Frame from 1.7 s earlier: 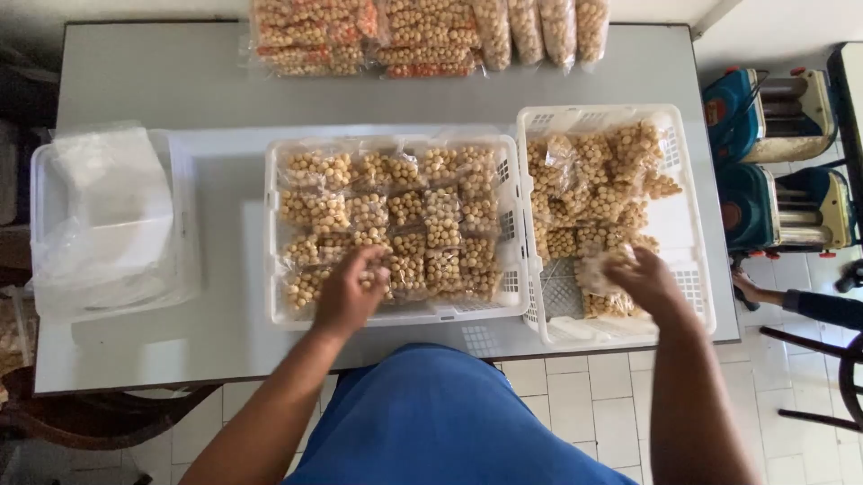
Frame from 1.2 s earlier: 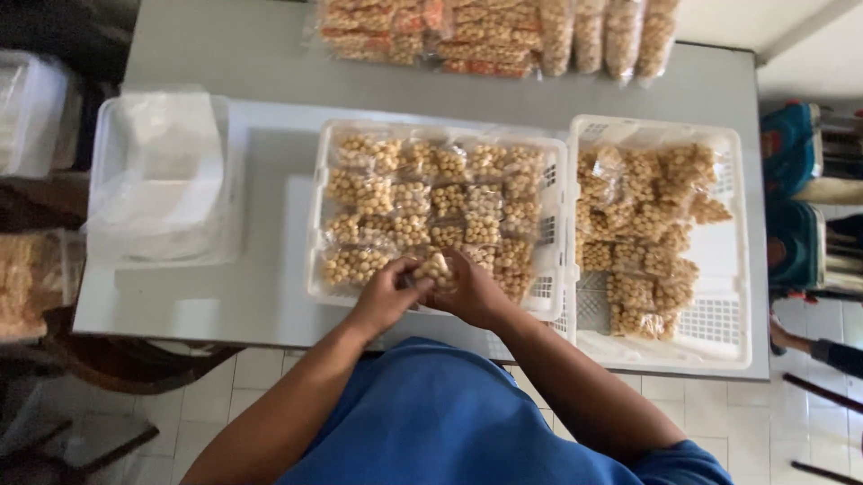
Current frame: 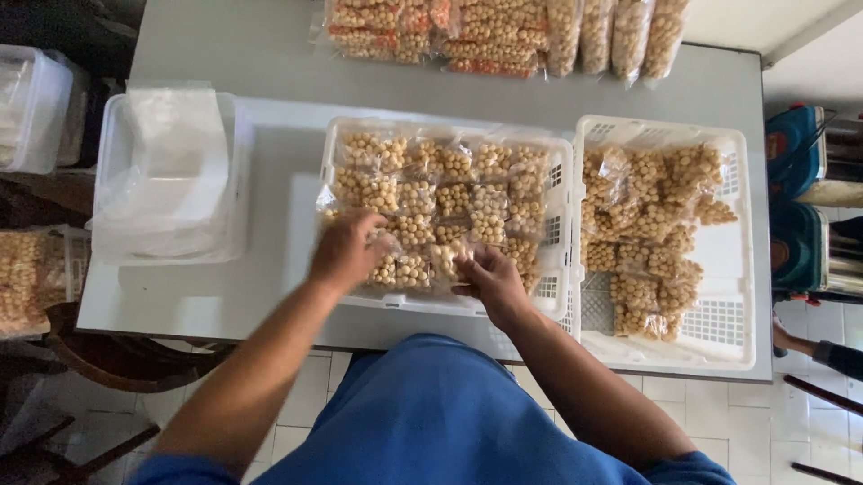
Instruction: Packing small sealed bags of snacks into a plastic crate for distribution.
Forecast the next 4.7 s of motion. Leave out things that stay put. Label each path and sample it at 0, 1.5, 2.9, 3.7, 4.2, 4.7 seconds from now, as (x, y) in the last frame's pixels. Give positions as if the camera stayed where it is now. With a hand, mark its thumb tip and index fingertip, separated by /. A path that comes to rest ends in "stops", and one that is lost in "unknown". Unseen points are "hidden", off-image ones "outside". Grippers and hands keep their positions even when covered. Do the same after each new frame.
small clear bag of round snacks: (452, 261) (379, 238) stops
small clear bag of round snacks: hidden hidden (637, 326) (454, 275) (344, 263) (335, 267)
small clear bag of round snacks: hidden hidden hidden (467, 275) (393, 268) (378, 272)
left hand: (389, 242)/(384, 226) (379, 266)/(371, 240) (383, 274)/(386, 245) (443, 287)/(444, 270) (335, 268)/(329, 273) (324, 261)/(324, 259)
right hand: (459, 257)/(462, 259) (449, 232)/(448, 228) (613, 334)/(663, 318) (420, 309)/(450, 260) (400, 285)/(417, 259) (390, 303)/(376, 270)

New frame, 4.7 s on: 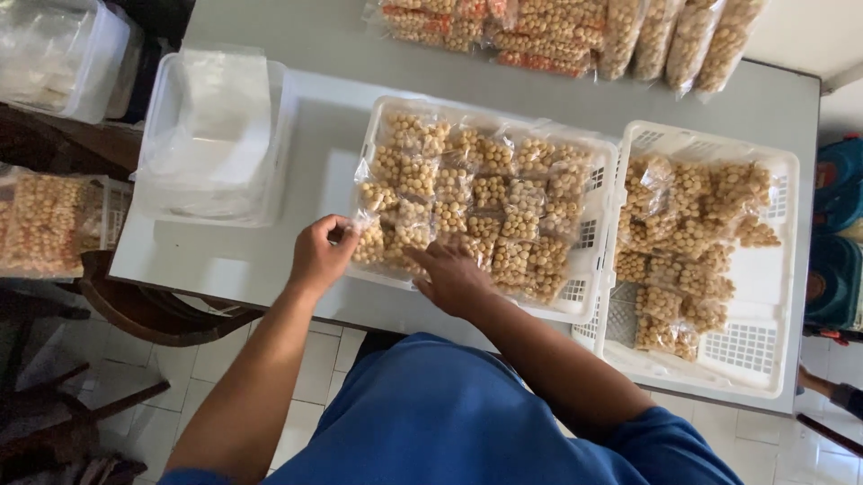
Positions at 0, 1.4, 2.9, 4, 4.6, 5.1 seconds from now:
small clear bag of round snacks: hidden hidden (729, 306) (462, 201) (441, 123) (418, 132)
small clear bag of round snacks: hidden hidden (730, 306) (572, 227) (567, 240) (543, 201)
small clear bag of round snacks: hidden hidden (725, 306) (567, 229) (561, 243) (546, 208)
small clear bag of round snacks: hidden hidden (722, 307) (565, 229) (558, 245) (543, 210)
left hand: (356, 233)/(356, 232) (451, 269)/(454, 262) (483, 292)/(486, 288) (450, 213)/(474, 192) (476, 127)/(481, 126) (513, 241)/(514, 218)
right hand: (418, 281)/(407, 248) (729, 297)/(713, 317) (747, 299)/(760, 318) (565, 237)/(572, 228) (559, 250)/(567, 242) (536, 213)/(547, 206)

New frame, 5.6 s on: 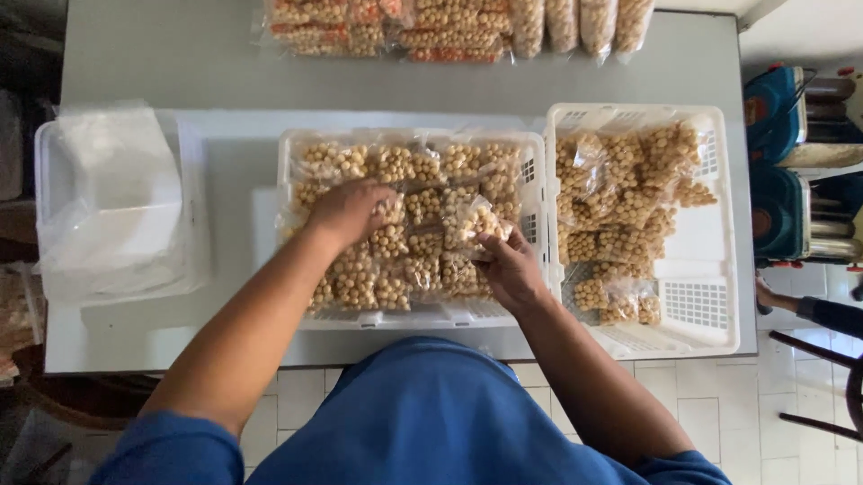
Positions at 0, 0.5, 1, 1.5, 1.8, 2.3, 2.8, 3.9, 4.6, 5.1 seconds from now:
small clear bag of round snacks: (375, 207) (341, 207) stops
small clear bag of round snacks: (479, 226) (464, 241) (388, 246) (383, 197) stops
small clear bag of round snacks: (479, 226) (453, 241) (340, 265) (337, 260) (378, 243) (388, 227) stops
small clear bag of round snacks: hidden hidden hidden hidden hidden hidden (591, 291) (597, 290) (542, 262) (371, 254)
small clear bag of round snacks: hidden hidden hidden hidden hidden hidden hidden (597, 291) (554, 269) (474, 260)
small clear bag of round snacks: hidden hidden hidden hidden hidden hidden hidden (597, 290) (564, 276) (488, 280)
left hand: (381, 223)/(393, 200) (442, 261)/(434, 230) (338, 277)/(339, 281) (334, 272)/(325, 264) (376, 271)/(388, 255) (385, 262)/(377, 242) (376, 252)/(367, 226) (365, 269)/(363, 248) (481, 285)/(470, 249) (385, 270)/(362, 249)
right hand: (477, 234)/(489, 224) (457, 251)/(474, 232) (401, 249)/(409, 235) (385, 263)/(381, 245) (395, 229)/(400, 228) (445, 252)/(441, 237) (598, 288)/(607, 273) (601, 291)/(606, 290) (568, 261)/(581, 256) (483, 253)/(478, 229)

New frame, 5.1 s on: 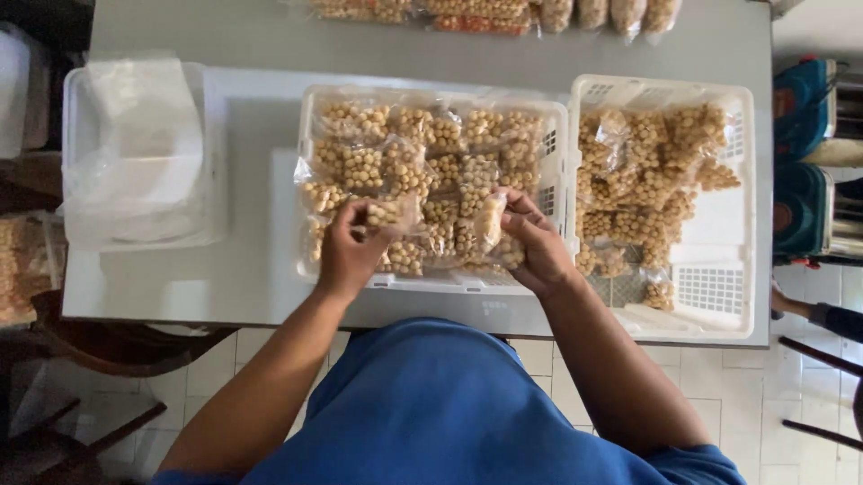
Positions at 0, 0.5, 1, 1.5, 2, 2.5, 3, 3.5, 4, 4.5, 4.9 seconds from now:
small clear bag of round snacks: (388, 216) (394, 247) hidden hidden hidden hidden hidden hidden hidden hidden hidden
small clear bag of round snacks: (492, 224) (491, 229) (452, 247) (441, 135) (443, 146) (444, 135) stops
small clear bag of round snacks: (504, 247) (505, 252) (420, 248) (390, 251) (385, 242) (407, 203) (447, 170) stops
small clear bag of round snacks: (658, 292) (658, 292) (658, 292) (658, 292) (658, 292) (658, 292) (658, 292) (658, 292) (655, 300) (625, 296) (604, 245)
left hand: (402, 230)/(380, 209) (420, 272)/(410, 250) (427, 252)/(418, 237) (375, 256)/(370, 248) (371, 241)/(366, 235) (403, 215)/(397, 204) (397, 235)/(397, 225) (421, 253)/(423, 230) (442, 254)/(441, 236) (434, 257)/(437, 241) (427, 249)/(428, 233)
right hand: (500, 219)/(497, 196) (501, 229)/(498, 214) (437, 246)/(443, 219) (433, 151)/(432, 104) (439, 167)/(444, 159) (422, 226)/(426, 212) (453, 147)/(451, 129) (458, 197)/(453, 186) (652, 287)/(681, 280) (612, 296)/(640, 287) (584, 246)/(601, 240)

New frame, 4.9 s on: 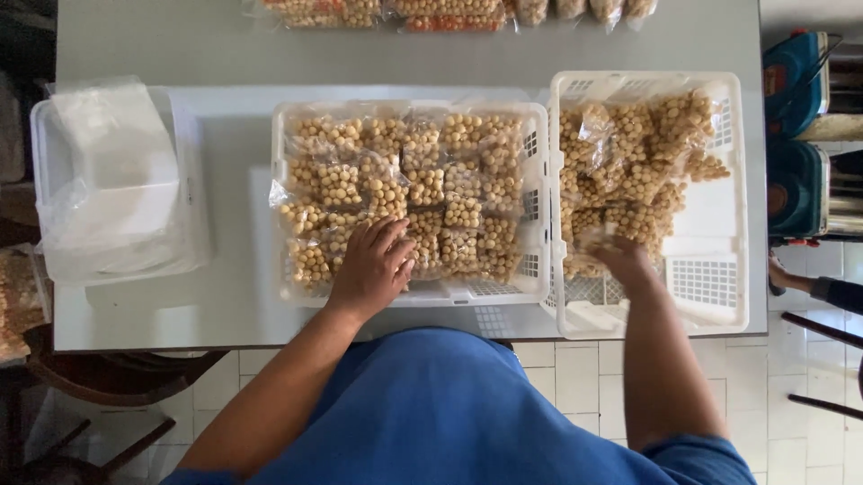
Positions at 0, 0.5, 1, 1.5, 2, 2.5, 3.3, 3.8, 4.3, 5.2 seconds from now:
small clear bag of round snacks: (583, 261) (578, 263) (570, 276) (600, 250) (431, 251) (416, 264) (424, 203) (426, 188) stops
small clear bag of round snacks: hidden hidden hidden (600, 248) (427, 243) (369, 254) (353, 243) (413, 254) (441, 248) (429, 250)
small clear bag of round snacks: (593, 244) (581, 255) (589, 253) (600, 251) (424, 251) (359, 263) (342, 251) (404, 262) (448, 251) (434, 242)
left hand: (412, 261)/(412, 245) (405, 264)/(409, 248) (408, 265)/(410, 248) (425, 264)/(428, 250) (437, 244)/(452, 254) (377, 254)/(392, 261) (376, 263)/(367, 255) (401, 273)/(405, 242) (423, 276)/(416, 260) (415, 258)/(406, 253)
right hand: (574, 244)/(592, 236) (562, 264)/(576, 255) (558, 279)/(557, 273) (612, 247)/(612, 234) (444, 261)/(451, 235) (426, 237)/(426, 239) (434, 205)/(431, 195) (440, 201)/(427, 238) (465, 249)/(468, 229) (448, 259)/(451, 256)

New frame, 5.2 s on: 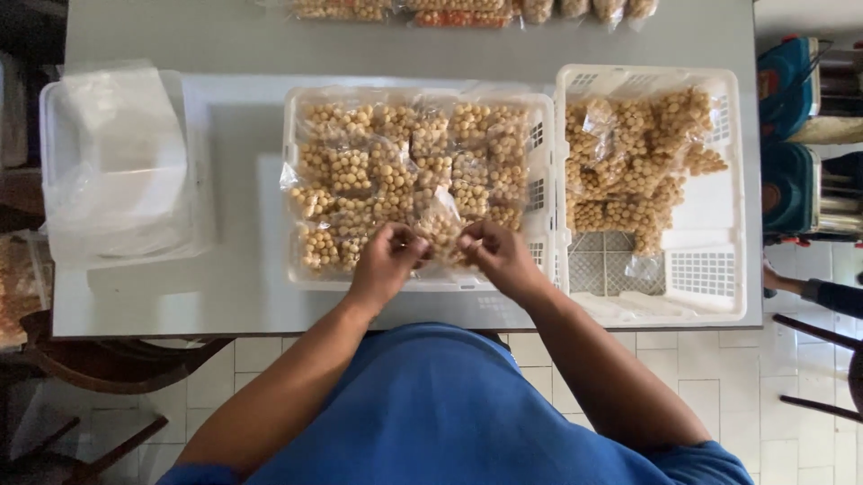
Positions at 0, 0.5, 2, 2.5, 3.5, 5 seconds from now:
small clear bag of round snacks: (434, 238) (430, 213) (430, 213) (430, 213) (430, 213) hidden
small clear bag of round snacks: (442, 225) (472, 125) stops
small clear bag of round snacks: hidden hidden (645, 215) (642, 212) (503, 223) (469, 169)
small clear bag of round snacks: hidden hidden (637, 229) (631, 229) (493, 242) (413, 244)
left hand: (423, 242)/(413, 238) (419, 260)/(418, 251) (443, 242)/(444, 239) (445, 246)/(446, 241) (482, 233)/(485, 223) (430, 241)/(416, 231)
right hand: (455, 244)/(458, 242) (480, 133)/(500, 116) (634, 202)/(658, 224) (629, 202)/(662, 213) (486, 240)/(498, 216) (438, 214)/(443, 204)

